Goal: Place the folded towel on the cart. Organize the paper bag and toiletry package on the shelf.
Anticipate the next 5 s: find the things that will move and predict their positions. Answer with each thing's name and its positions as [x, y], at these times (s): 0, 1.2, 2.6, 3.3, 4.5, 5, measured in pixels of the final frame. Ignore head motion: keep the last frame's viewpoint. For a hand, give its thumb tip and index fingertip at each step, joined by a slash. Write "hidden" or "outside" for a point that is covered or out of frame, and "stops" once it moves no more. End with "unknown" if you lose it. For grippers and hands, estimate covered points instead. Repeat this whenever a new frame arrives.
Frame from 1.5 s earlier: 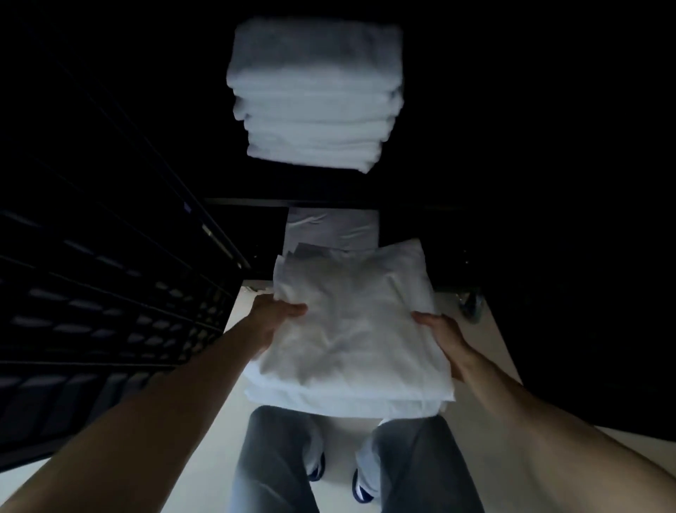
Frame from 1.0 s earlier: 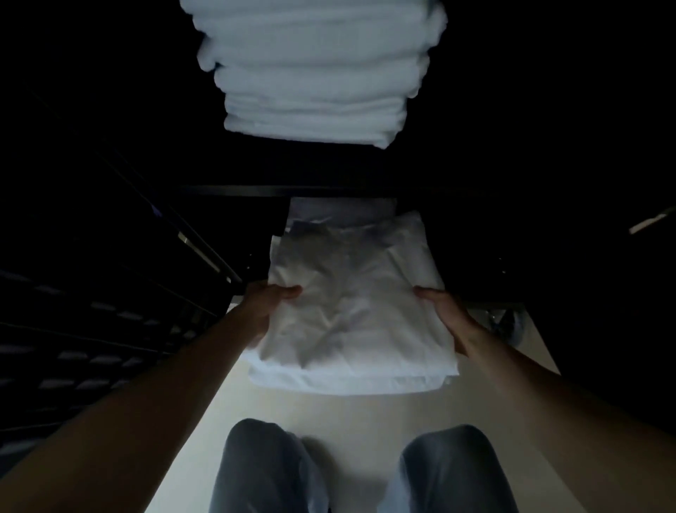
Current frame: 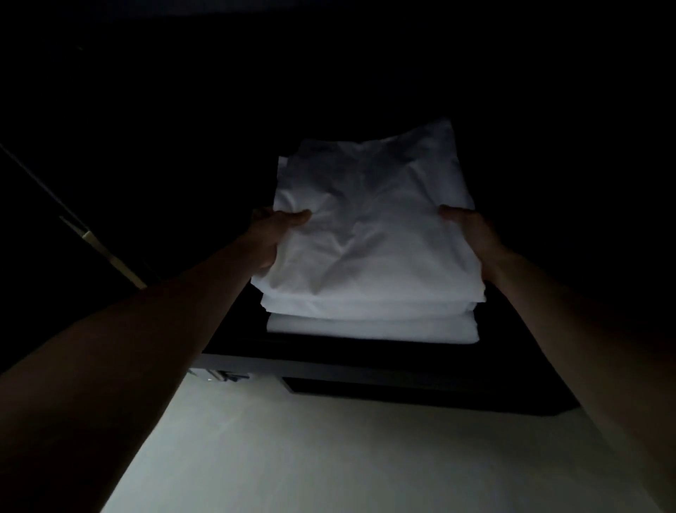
folded white towel: [370, 227] [374, 248] [326, 62] [326, 62] hidden hidden
left hand: [314, 212]/[302, 206] [331, 242]/[321, 218] unknown
right hand: [436, 208]/[438, 212] [418, 220]/[436, 195] unknown

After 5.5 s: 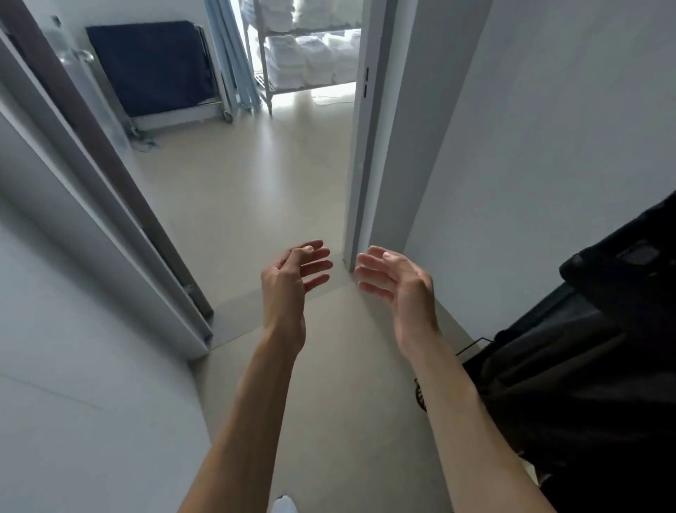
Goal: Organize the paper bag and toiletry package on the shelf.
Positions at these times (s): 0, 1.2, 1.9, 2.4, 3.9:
left hand: [301, 255]/[322, 246] [259, 16]/[269, 11] outside outside outside
right hand: [386, 259]/[368, 252] [326, 35]/[313, 31] outside outside outside

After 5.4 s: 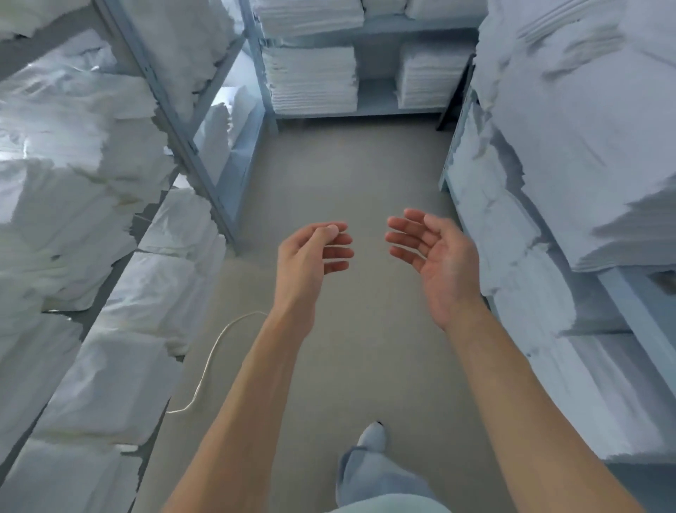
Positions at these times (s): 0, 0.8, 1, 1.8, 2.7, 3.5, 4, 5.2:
left hand: [328, 238]/[345, 234] outside outside outside outside outside outside outside
right hand: [421, 224]/[399, 218] outside outside outside outside outside outside outside

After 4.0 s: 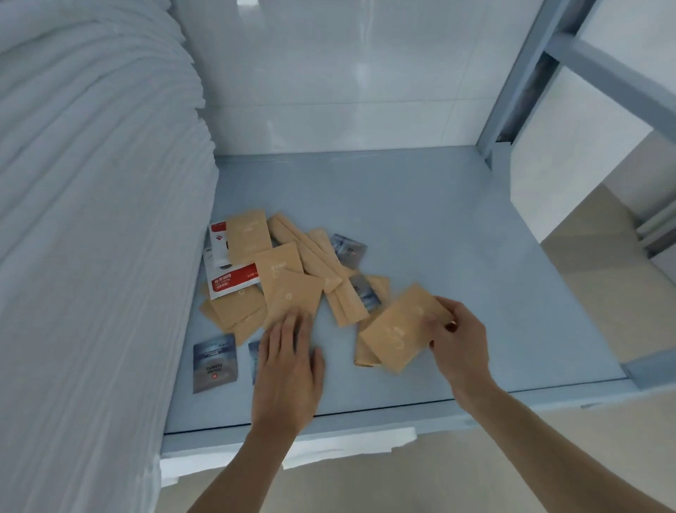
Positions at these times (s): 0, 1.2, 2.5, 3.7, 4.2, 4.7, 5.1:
wide brown paper packet: [404, 328] [520, 329] [534, 321] [534, 321] hidden hidden hidden
wide brown paper packet: [279, 264] [279, 264] [279, 264] [495, 346] [553, 337] [557, 329] [563, 342]
wide brown paper packet: [294, 299] [294, 299] [300, 318] [301, 317] [304, 310] [308, 302] [484, 342]
left hand: [315, 348]/[304, 320] [485, 359]/[495, 329] [297, 346]/[288, 331] [301, 334]/[276, 316] unknown
right hand: [426, 317]/[424, 301] [554, 343]/[539, 318] [328, 299]/[321, 279] [520, 350]/[518, 336] [595, 344]/[595, 333] [546, 352]/[539, 335] [477, 339]/[478, 357]

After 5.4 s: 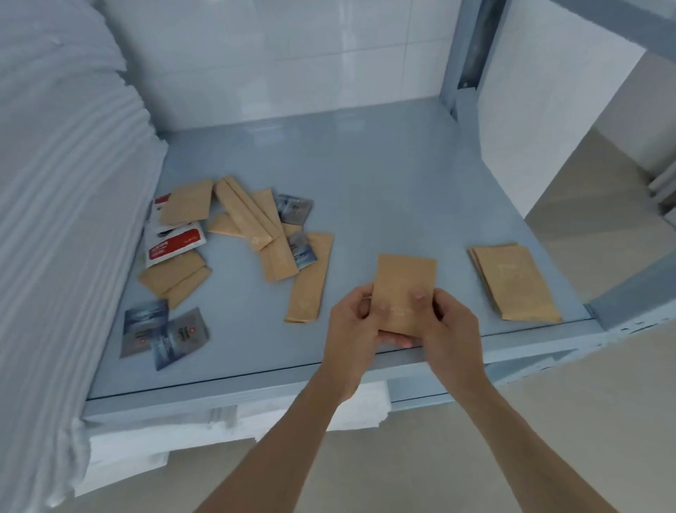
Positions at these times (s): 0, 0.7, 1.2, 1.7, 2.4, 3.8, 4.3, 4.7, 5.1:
long brown toiletry packet: [309, 278] [309, 278] [316, 277] [310, 288] [324, 305] [280, 317] stops
long brown toiletry packet: [238, 225] [238, 225] [238, 225] [238, 225] [238, 225] [266, 237] [279, 248] [300, 273] [291, 304]
left hand: [383, 302]/[392, 294] [386, 309]/[386, 296] [323, 307]/[303, 295] [283, 304]/[292, 290] [306, 285]/[310, 254] [256, 309]/[270, 294] [256, 309]/[269, 293] [272, 291]/[272, 270] [295, 308]/[291, 288]
right hand: [416, 287]/[423, 323] [410, 315]/[403, 294] [374, 296]/[362, 281] [325, 292]/[339, 267] [338, 292]/[343, 268] [268, 246]/[277, 225] [320, 251]/[303, 257] [316, 297]/[318, 277] [302, 326]/[294, 313]

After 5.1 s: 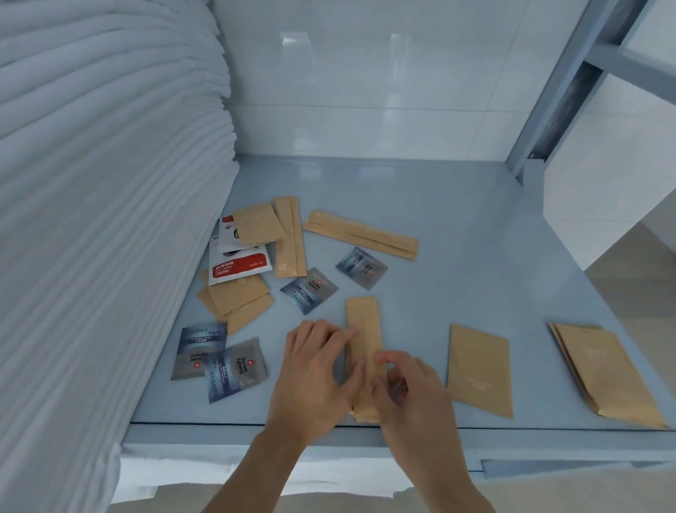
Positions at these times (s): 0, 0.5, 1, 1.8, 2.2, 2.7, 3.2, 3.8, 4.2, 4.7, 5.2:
long brown toiletry packet: [361, 234] [353, 234] [377, 250] [394, 262] [413, 312] outside outside [513, 333] [487, 271] [462, 270] [452, 257]
left hand: [367, 358]/[358, 334] [340, 342]/[343, 323] [331, 344]/[341, 329] [330, 344]/[341, 330] [342, 315]/[363, 322] outside outside [483, 384]/[478, 347] [469, 302]/[466, 288] [455, 293]/[459, 293] [442, 284]/[445, 268]
right hand: [372, 380]/[367, 364] [389, 271]/[391, 235] [403, 281]/[412, 276] [424, 298]/[435, 306] [453, 369]/[455, 388] outside outside [510, 377]/[488, 363] [478, 296]/[472, 289] [452, 299]/[448, 278] [463, 284]/[454, 264]

